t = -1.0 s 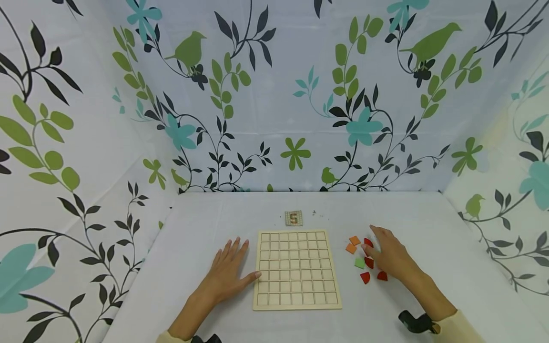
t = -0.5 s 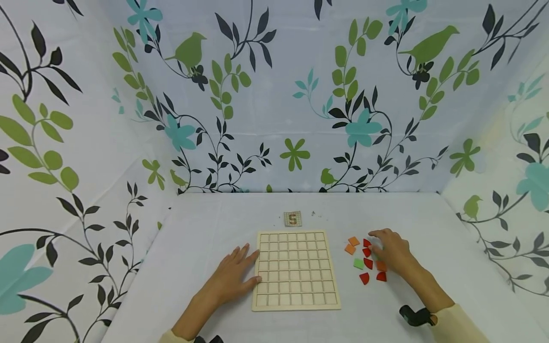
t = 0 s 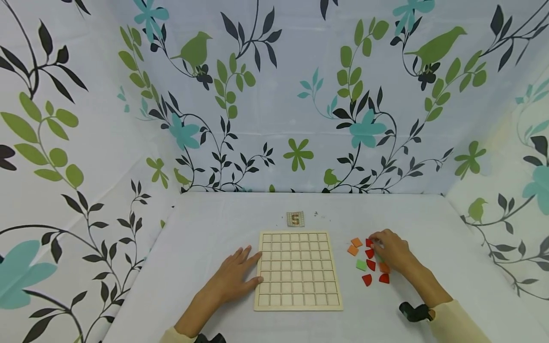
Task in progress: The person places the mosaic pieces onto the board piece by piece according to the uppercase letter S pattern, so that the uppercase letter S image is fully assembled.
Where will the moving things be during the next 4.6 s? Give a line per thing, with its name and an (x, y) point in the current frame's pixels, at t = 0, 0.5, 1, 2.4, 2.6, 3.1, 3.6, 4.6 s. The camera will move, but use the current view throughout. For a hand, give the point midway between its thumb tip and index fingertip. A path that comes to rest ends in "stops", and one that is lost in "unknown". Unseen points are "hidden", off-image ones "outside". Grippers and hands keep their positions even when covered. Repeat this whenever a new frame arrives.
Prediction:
red quarter-circle tile: (369, 242) (368, 241) (368, 238) (309, 240) (305, 243) stops
right hand: (365, 243) (361, 242) (360, 241) (302, 242) (299, 247) (298, 248) (304, 244) (349, 243)

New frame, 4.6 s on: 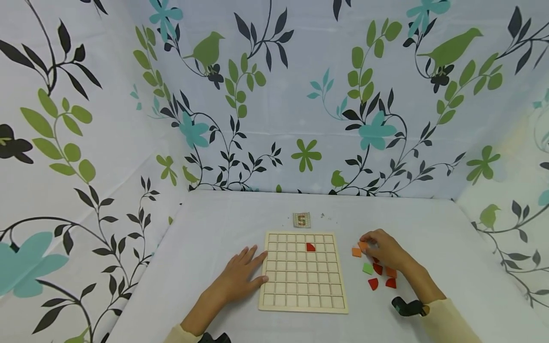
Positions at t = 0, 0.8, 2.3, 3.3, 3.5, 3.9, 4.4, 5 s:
orange square tile: (363, 246) (360, 242) (320, 233) (303, 243) stops
right hand: (356, 246) (352, 239) (314, 232) (295, 248) (295, 248) (298, 247) (341, 242) (370, 267)

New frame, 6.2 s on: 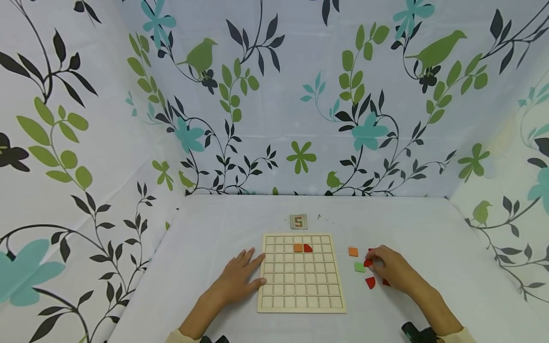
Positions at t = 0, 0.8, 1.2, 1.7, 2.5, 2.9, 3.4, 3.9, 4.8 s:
red quarter-circle tile: (368, 263) (361, 245) (345, 233) (301, 238) (288, 247) stops
right hand: (362, 263) (355, 248) (340, 235) (297, 239) (282, 250) (282, 251) (281, 249) (282, 249) (301, 244)

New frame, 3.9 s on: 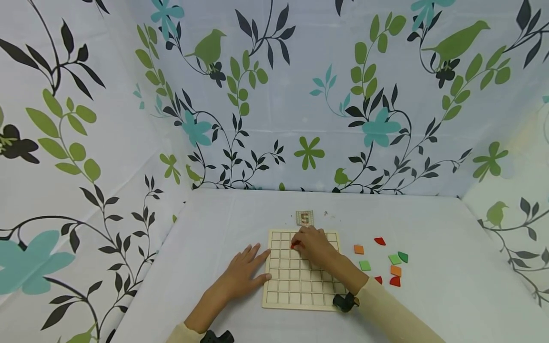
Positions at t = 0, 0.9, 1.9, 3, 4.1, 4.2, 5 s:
orange square tile: (359, 249) (359, 249) (359, 250) (356, 244) (303, 245) (297, 247) (294, 253)
right hand: (288, 246) (307, 241) (353, 250) (347, 244) (296, 247) (292, 251) (288, 256)

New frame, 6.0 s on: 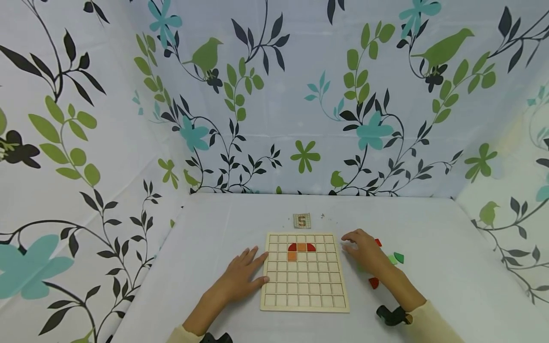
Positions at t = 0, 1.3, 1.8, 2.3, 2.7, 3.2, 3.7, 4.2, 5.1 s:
red quarter-circle tile: (378, 242) (375, 240) (374, 242) (359, 241) (343, 241) (305, 249) (290, 262) stops
right hand: (337, 243) (365, 242) (367, 243) (351, 243) (336, 241) (298, 252) (284, 267) (284, 266) (302, 260)

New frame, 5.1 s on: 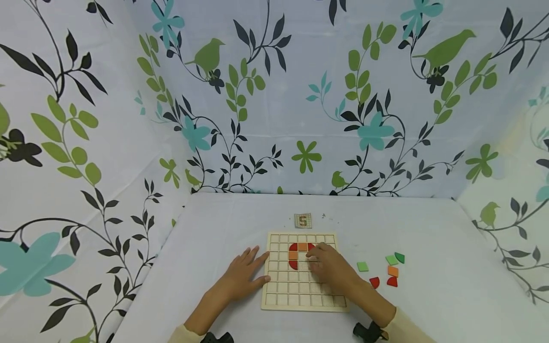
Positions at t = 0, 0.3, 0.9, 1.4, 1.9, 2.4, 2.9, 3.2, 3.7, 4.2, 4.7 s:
light green square tile: (362, 267) (362, 267) (363, 266) (362, 266) (358, 259) (348, 251) (328, 248) (308, 261) (303, 265) stops
right hand: (303, 260) (336, 249) (353, 263) (352, 265) (350, 258) (340, 250) (320, 248) (301, 262) (297, 268) (298, 269) (324, 260)

